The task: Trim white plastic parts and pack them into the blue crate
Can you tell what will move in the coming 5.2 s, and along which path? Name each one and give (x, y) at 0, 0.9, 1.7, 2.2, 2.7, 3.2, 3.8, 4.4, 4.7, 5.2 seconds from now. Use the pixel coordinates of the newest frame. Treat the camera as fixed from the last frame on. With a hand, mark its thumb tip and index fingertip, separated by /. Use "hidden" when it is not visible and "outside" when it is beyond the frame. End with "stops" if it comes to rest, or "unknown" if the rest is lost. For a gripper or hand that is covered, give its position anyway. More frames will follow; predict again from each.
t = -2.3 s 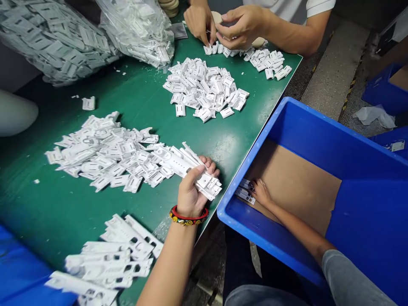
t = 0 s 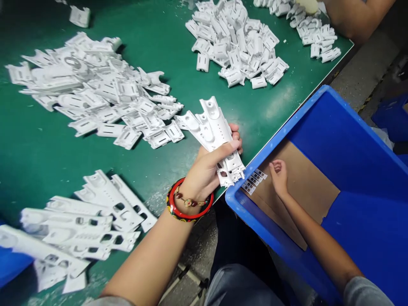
bunch of long white plastic parts: (215, 139) (228, 142) (222, 140) (222, 140) (222, 139) (223, 139) (217, 146) (220, 142) stops
long white plastic part: hidden (246, 131) (262, 177) (260, 174) (256, 174) (256, 173) hidden hidden hidden hidden
long white plastic part: hidden hidden hidden hidden hidden hidden (236, 139) (269, 168) (263, 169) (263, 171)
left hand: (244, 143)/(237, 128) (249, 141)/(246, 132) (249, 137)/(241, 134) (249, 136)/(240, 132) (249, 136)/(242, 135) (250, 138)/(242, 133) (251, 143)/(240, 132) (243, 139)/(243, 133) stops
right hand: (272, 164)/(273, 164) (257, 158)/(254, 156) (269, 173)/(270, 173) (264, 172)/(264, 170) (261, 170)/(261, 169) (246, 186)/(247, 182) (246, 160)/(249, 154) (271, 173)/(271, 174) (268, 169)/(265, 168) (264, 166)/(264, 165)

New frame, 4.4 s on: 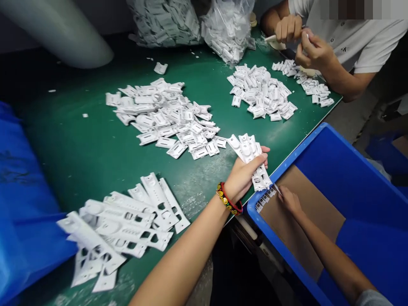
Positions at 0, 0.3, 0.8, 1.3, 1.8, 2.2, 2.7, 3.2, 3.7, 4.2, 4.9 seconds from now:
long white plastic part: hidden hidden hidden hidden (270, 161) (304, 176) (276, 183) (275, 185) hidden hidden hidden
long white plastic part: hidden hidden hidden hidden hidden hidden hidden hidden (267, 160) (307, 173) (278, 181)
left hand: (270, 156)/(268, 153) (274, 158)/(269, 152) (274, 158)/(270, 153) (273, 159)/(271, 150) (280, 160)/(276, 152) (275, 148)/(264, 154) (273, 148)/(265, 157) (275, 150)/(267, 157) (275, 158)/(267, 155) (269, 147)/(263, 155) (274, 151)/(265, 155)
right hand: (278, 194)/(278, 196) (275, 191)/(272, 190) (271, 187)/(271, 187) (278, 184)/(281, 184) (264, 176)/(264, 177) (307, 182)/(300, 183) (278, 184)/(277, 183) (277, 182)/(276, 182) (279, 177)/(279, 176) (308, 185)/(309, 186) (279, 182)/(279, 183)

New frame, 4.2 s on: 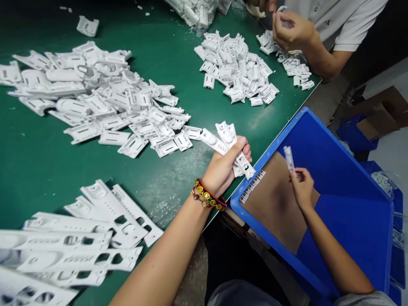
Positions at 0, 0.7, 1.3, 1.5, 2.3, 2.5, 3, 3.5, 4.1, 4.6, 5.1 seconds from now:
bunch of long white plastic parts: (228, 148) (233, 149) (230, 148) (233, 149) (229, 149) (232, 150) (229, 149) (235, 148) (231, 149) (231, 148) (238, 152)
long white plastic part: (289, 160) (262, 169) (263, 168) (261, 168) hidden hidden hidden hidden hidden hidden hidden
long white plastic part: hidden hidden hidden hidden (249, 149) (255, 141) (269, 163) (265, 166) hidden hidden hidden
long white plastic part: hidden hidden hidden hidden hidden hidden (236, 141) (245, 137) (243, 139) (296, 147) (263, 162)
left hand: (250, 139)/(244, 148) (255, 142)/(246, 147) (246, 155)/(247, 144) (252, 152)/(250, 144) (258, 153)/(252, 148) (254, 149)/(255, 145) (243, 153)/(249, 143) (254, 148)/(252, 140) (253, 146)/(257, 137) (251, 142)/(254, 137) (256, 144)/(259, 148)
right hand: (290, 171)/(291, 172) (263, 170)/(263, 170) (267, 171)/(265, 172) (264, 170)/(263, 169) (275, 160)/(273, 163) (265, 155)/(266, 157) (274, 166)/(272, 167) (267, 169)/(267, 168) (245, 156)/(248, 161) (295, 157)/(295, 158) (267, 164)/(265, 166)

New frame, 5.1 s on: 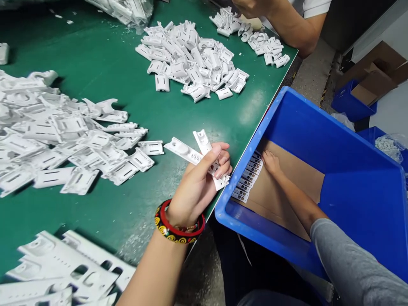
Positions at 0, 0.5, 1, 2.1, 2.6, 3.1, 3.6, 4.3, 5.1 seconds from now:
bunch of long white plastic parts: (203, 159) (206, 158) (212, 156) hidden hidden hidden hidden hidden hidden
long white plastic part: hidden hidden hidden (224, 158) (221, 158) (264, 131) (263, 146) hidden hidden
left hand: (223, 144)/(230, 148) (210, 153)/(223, 145) (228, 152)/(231, 137) (227, 150)/(237, 141) (225, 149)/(236, 140) (223, 148)/(233, 137) (221, 145)/(241, 139) (228, 210)/(246, 178) outside
right hand: (262, 156)/(261, 158) (257, 157)/(254, 154) (260, 158)/(261, 155) (265, 153)/(264, 152) (267, 148)/(264, 146) (272, 145)/(268, 143) (268, 146)/(264, 145) (272, 161)/(269, 155) (105, 244)/(111, 227)

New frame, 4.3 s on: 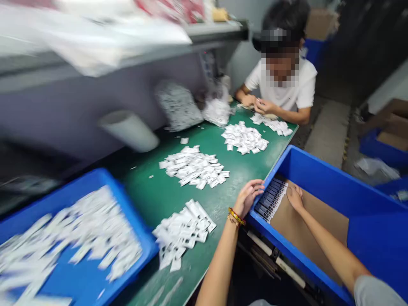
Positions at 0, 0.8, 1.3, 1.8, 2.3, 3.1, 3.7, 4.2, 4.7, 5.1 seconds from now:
pile of long white plastic parts: (183, 232) (183, 232) (183, 232) (183, 232) (183, 232) (188, 225) (194, 229) (187, 235) (235, 195) (189, 210)
left hand: (255, 188)/(263, 184) (178, 258)/(177, 246) (184, 247)/(179, 233) (180, 244)/(175, 232) (178, 246)/(180, 233) (176, 251)/(174, 236) (179, 250)/(174, 241) (175, 251)/(174, 245) (185, 275)/(187, 263) (183, 274)/(184, 272)
right hand: (288, 190)/(287, 186) (203, 211)/(204, 205) (207, 209)/(206, 209) (218, 198)/(211, 191) (207, 201)/(214, 208) (198, 219)/(206, 211) (207, 215)/(206, 209) (207, 211)/(209, 206) (219, 198)/(225, 195) (186, 217)/(191, 217)

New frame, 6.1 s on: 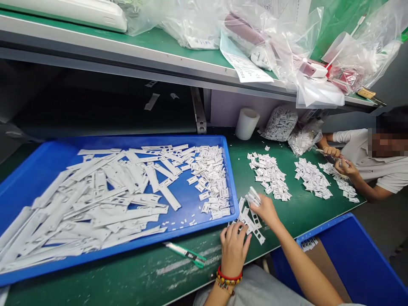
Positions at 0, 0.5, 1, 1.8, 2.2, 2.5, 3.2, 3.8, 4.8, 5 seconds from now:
pile of long white plastic parts: (253, 198) (265, 203) (267, 209) (271, 232) (267, 215) (245, 205) (259, 217) (263, 217) (270, 217) (267, 225)
left hand: (246, 234)/(248, 228) (252, 231)/(253, 217) (254, 226)/(249, 212) (268, 243)/(263, 218) (242, 235)/(243, 228) (242, 235)/(243, 229) (242, 227)/(239, 224) (255, 237)/(259, 229) (261, 239)/(260, 220) (275, 252)/(259, 208)
right hand: (252, 202)/(253, 203) (257, 205)/(261, 199) (261, 211)/(262, 210) (265, 238)/(264, 233) (257, 223)/(264, 216) (242, 215)/(245, 207) (254, 216)/(258, 211) (257, 216)/(257, 210) (261, 217)/(267, 207) unknown

